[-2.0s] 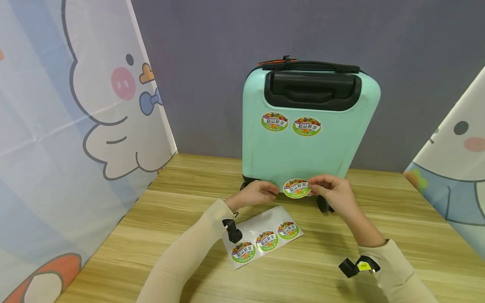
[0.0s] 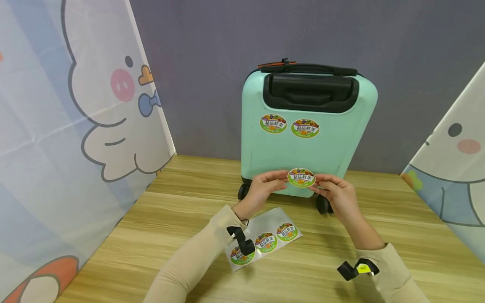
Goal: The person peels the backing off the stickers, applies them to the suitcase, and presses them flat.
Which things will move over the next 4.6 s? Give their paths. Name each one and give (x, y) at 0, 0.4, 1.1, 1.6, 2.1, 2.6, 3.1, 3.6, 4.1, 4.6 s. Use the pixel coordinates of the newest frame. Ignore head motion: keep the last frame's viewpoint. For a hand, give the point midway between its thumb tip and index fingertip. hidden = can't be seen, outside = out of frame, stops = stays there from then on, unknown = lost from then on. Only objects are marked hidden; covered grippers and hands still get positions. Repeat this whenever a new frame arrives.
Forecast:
oval fruit sticker: (301, 178) (307, 171) (320, 160) (326, 152) (333, 146) (339, 140) (340, 137) stops
left hand: (287, 178) (292, 173) (304, 166) (312, 161) (317, 155) (324, 148) (326, 146) stops
right hand: (319, 180) (326, 174) (340, 165) (347, 159) (356, 152) (363, 146) (364, 144) (364, 142) (360, 140) (359, 141)

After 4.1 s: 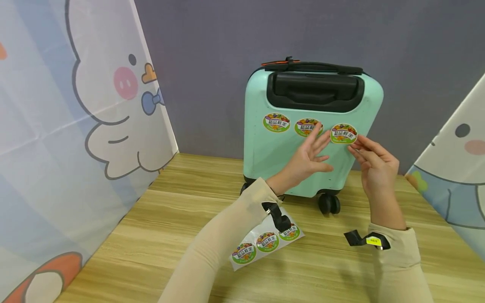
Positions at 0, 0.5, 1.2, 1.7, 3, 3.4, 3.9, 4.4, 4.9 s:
right hand: (365, 140) (363, 141) (367, 143) (373, 142) (363, 130) (359, 129) (341, 132) (352, 139) (367, 137)

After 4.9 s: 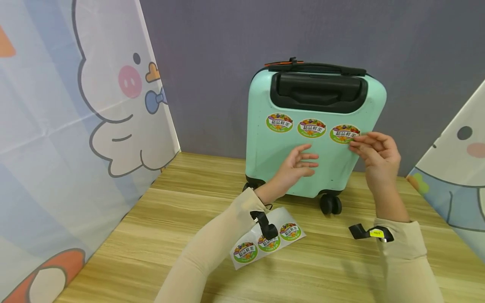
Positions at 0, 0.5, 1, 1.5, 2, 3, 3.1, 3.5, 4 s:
oval fruit sticker: (246, 252) (246, 252) (246, 252) (246, 252) (246, 252) (242, 250) (242, 250) (241, 245) (257, 233)
white sticker backing sheet: (265, 237) (265, 237) (265, 237) (265, 237) (265, 237) (261, 234) (261, 234) (261, 232) (271, 220)
left hand: (316, 158) (305, 169) (290, 183) (269, 197) (250, 211) (236, 235) (236, 237) (238, 233) (252, 218)
right hand: (370, 138) (360, 147) (338, 164) (324, 181) (307, 199) (281, 234) (279, 236) stops

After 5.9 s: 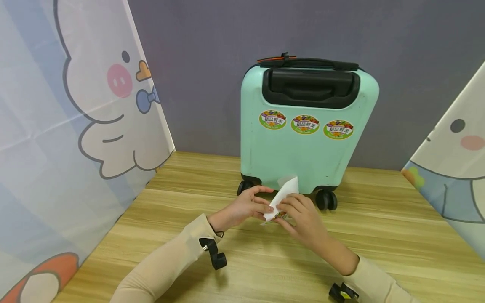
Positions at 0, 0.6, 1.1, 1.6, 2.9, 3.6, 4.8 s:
oval fruit sticker: (276, 218) hidden hidden (277, 223) (278, 228) (280, 230) (284, 227)
white sticker backing sheet: (281, 199) (284, 197) (286, 200) (287, 206) (287, 210) (287, 212) (278, 224)
left hand: (273, 203) (274, 203) (274, 203) (271, 203) (268, 203) (268, 203) (265, 210)
right hand: (275, 218) (278, 219) (281, 223) (281, 226) (284, 226) (283, 227) (288, 222)

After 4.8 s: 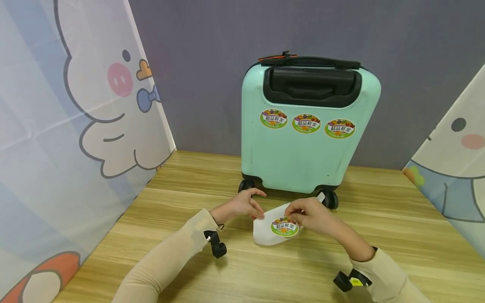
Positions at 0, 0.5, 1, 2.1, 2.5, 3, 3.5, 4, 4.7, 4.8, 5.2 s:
oval fruit sticker: (285, 226) (283, 218) (280, 203) (277, 186) (277, 183) (277, 177) (276, 169) (275, 160) (271, 150) stops
left hand: (266, 209) (262, 212) (258, 209) (265, 189) (266, 183) (265, 178) (264, 171) (264, 164) (260, 158) stops
right hand: (289, 221) (288, 213) (286, 197) (285, 181) (287, 177) (286, 170) (292, 157) (294, 149) (290, 143) stops

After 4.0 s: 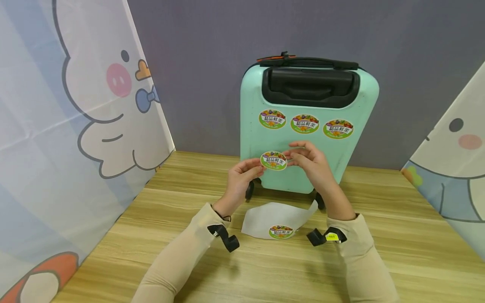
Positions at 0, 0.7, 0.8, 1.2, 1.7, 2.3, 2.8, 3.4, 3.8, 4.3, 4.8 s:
oval fruit sticker: (274, 161) (269, 150) (270, 150) (268, 147) (267, 144) stops
left hand: (262, 164) (258, 158) stops
right hand: (292, 150) (289, 144) (289, 144) (287, 142) (285, 143) (281, 146) (278, 148) (277, 151) (284, 145) (276, 146) (272, 146)

